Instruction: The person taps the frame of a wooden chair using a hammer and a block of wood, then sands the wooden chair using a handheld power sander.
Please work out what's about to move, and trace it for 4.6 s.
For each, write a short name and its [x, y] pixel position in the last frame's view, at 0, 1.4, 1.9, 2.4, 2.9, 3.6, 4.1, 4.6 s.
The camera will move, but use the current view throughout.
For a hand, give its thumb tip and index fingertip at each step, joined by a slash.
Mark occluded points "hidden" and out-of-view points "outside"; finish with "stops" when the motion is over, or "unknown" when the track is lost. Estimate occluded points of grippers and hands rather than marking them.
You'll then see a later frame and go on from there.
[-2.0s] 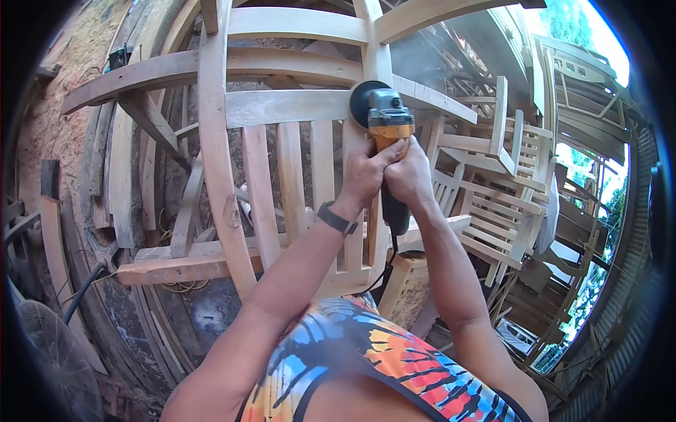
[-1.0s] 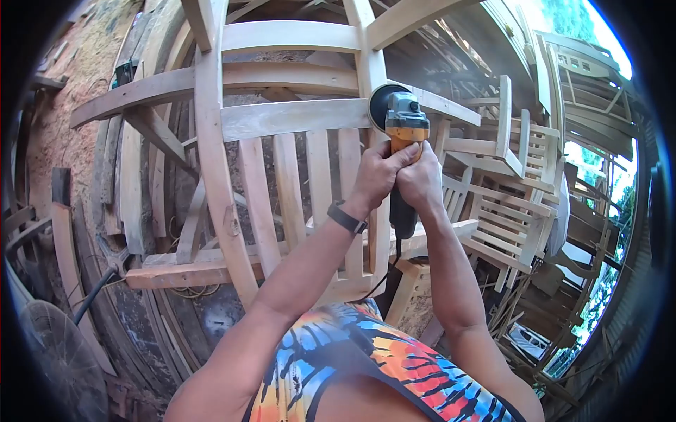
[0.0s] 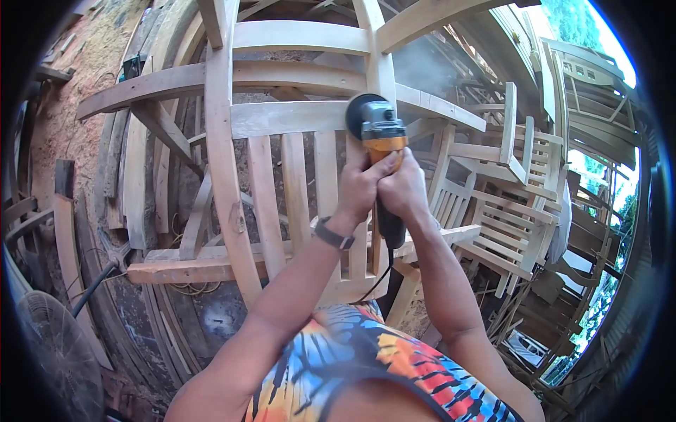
orange and black handheld power sander: [384, 145] [287, 145] [327, 142] [302, 147] [305, 145] [416, 146] [410, 142] [367, 142]
left hand: [387, 152]/[391, 146] [297, 150]/[296, 148] [336, 148]/[336, 145] [313, 152]/[312, 149] [318, 150]/[315, 142] [422, 155]/[424, 154] [414, 150]/[419, 148] [374, 149]/[377, 141]
right hand: [379, 161]/[388, 153] [283, 164]/[286, 150] [324, 160]/[330, 148] [296, 164]/[301, 152] [303, 162]/[312, 151] [413, 160]/[417, 151] [405, 158]/[411, 148] [364, 156]/[373, 147]

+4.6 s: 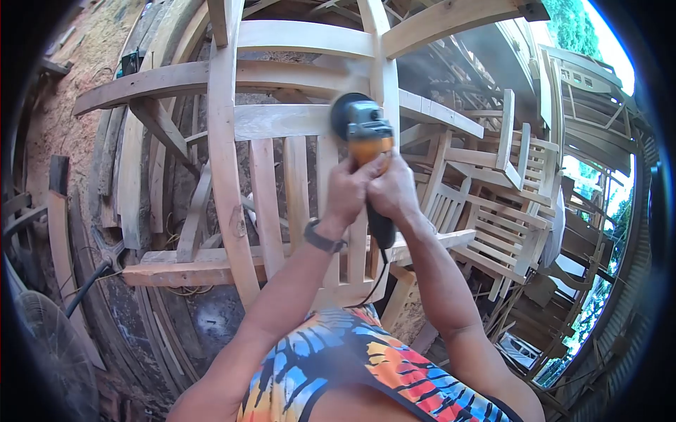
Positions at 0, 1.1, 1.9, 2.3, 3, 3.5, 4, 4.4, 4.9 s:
orange and black handheld power sander: [371, 148] [415, 147] [371, 149] [365, 150] [410, 149] [398, 147] [308, 150] [412, 142] [418, 144]
left hand: [379, 155]/[381, 147] [421, 157]/[422, 156] [376, 156]/[378, 150] [374, 158]/[374, 152] [417, 159]/[419, 156] [404, 155]/[408, 152] [323, 156]/[322, 148] [415, 152]/[416, 151] [424, 152]/[425, 153]
right hand: [368, 162]/[376, 153] [413, 162]/[417, 152] [367, 164]/[378, 155] [369, 167]/[373, 159] [407, 165]/[413, 157] [395, 162]/[402, 154] [306, 170]/[318, 155] [404, 159]/[412, 157] [414, 158]/[418, 153]

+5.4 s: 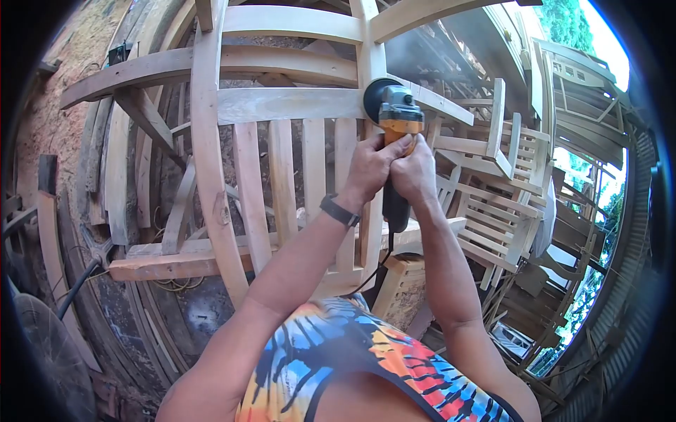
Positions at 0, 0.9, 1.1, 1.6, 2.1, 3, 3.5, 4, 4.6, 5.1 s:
orange and black handheld power sander: [400, 128] [335, 128] [412, 123] [397, 127] [356, 124] [309, 128] [413, 126] [282, 132] [375, 125] [277, 122]
left hand: [403, 136]/[407, 134] [344, 136]/[344, 130] [414, 131]/[416, 131] [403, 135]/[404, 135] [363, 132]/[364, 128] [321, 135]/[319, 129] [417, 135]/[419, 136] [296, 139]/[293, 136] [379, 132]/[383, 131] [292, 131]/[284, 131]
right hand: [393, 142]/[400, 136] [339, 146]/[348, 139] [402, 140]/[409, 138] [395, 140]/[398, 136] [352, 139]/[357, 129] [304, 149]/[319, 136] [404, 142]/[409, 137] [281, 148]/[286, 138] [366, 141]/[375, 134] [277, 143]/[282, 134]

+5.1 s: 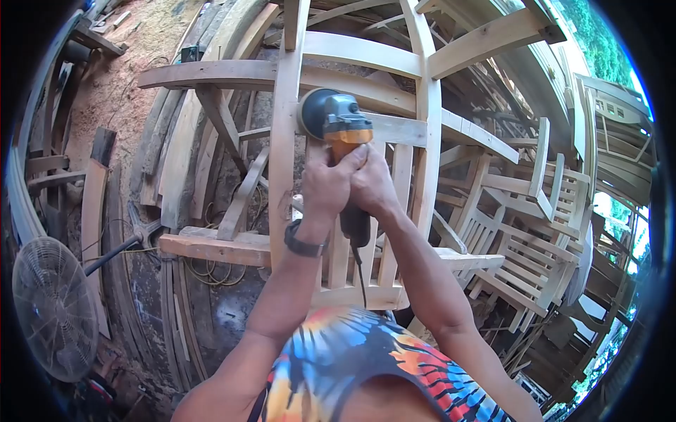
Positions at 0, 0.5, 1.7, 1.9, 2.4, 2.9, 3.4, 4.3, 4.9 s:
orange and black handheld power sander: [348, 138] [414, 154] [467, 169] [485, 210] [489, 250] [477, 228] [392, 154] [359, 151] [365, 220]
left hand: [361, 146]/[352, 147] [419, 160]/[422, 157] [464, 176]/[461, 178] [405, 158]/[377, 121] [388, 140]/[349, 106] [419, 206]/[401, 200] [398, 165]/[404, 164] [367, 164]/[368, 160] [380, 230]/[374, 214]
right hand: [347, 156]/[350, 149] [409, 167]/[417, 159] [455, 179]/[460, 179] [462, 216]/[470, 209] [473, 257]/[473, 253] [458, 238]/[462, 231] [382, 178]/[387, 162] [349, 178]/[354, 160] [355, 237]/[358, 211]

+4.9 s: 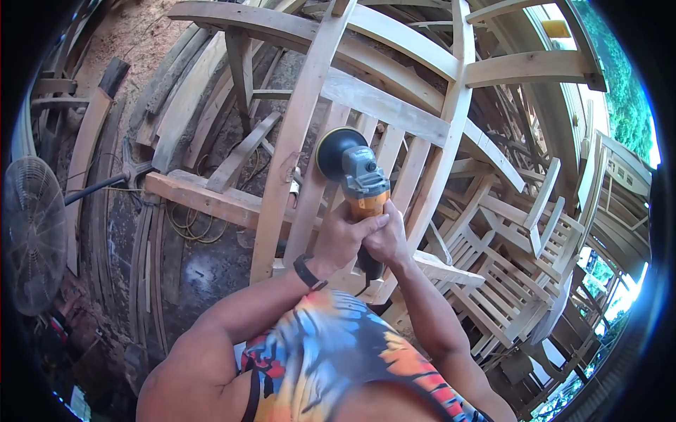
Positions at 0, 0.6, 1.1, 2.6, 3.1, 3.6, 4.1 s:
orange and black handheld power sander: [369, 203] [392, 142] [392, 142] [382, 163] [491, 192] [472, 280] [442, 318]
left hand: [383, 215]/[378, 199] [407, 155]/[400, 146] [410, 152]/[403, 139] [401, 171]/[390, 156] [422, 179]/[408, 142] [421, 216]/[420, 173] [366, 290]/[368, 261]
right hand: [354, 217]/[362, 191] [383, 162]/[386, 140] [388, 158]/[389, 137] [379, 175]/[380, 151] [469, 201]/[476, 196] [453, 283]/[459, 278] [425, 323]/[431, 315]

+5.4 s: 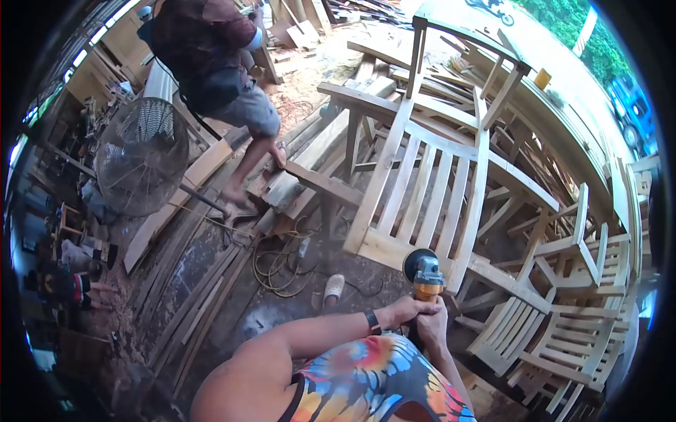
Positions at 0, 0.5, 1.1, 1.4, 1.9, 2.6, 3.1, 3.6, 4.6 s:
orange and black handheld power sander: [427, 290] [416, 283] [417, 281] [426, 284] [411, 269] [392, 263] [429, 284] [404, 269] hidden
left hand: [437, 304]/[436, 303] [423, 296]/[425, 295] [428, 291]/[431, 287] [437, 295]/[438, 295] [423, 280]/[423, 279] [406, 274]/[405, 272] [437, 294]/[440, 295] [413, 278]/[411, 278] [417, 285]/[416, 282]
right hand: [415, 306]/[423, 295] [398, 296]/[409, 293] [399, 291]/[409, 284] [414, 301]/[425, 295] [391, 285]/[405, 280] [379, 274]/[390, 268] [408, 296]/[422, 293] [386, 282]/[397, 280] [393, 283]/[398, 280]

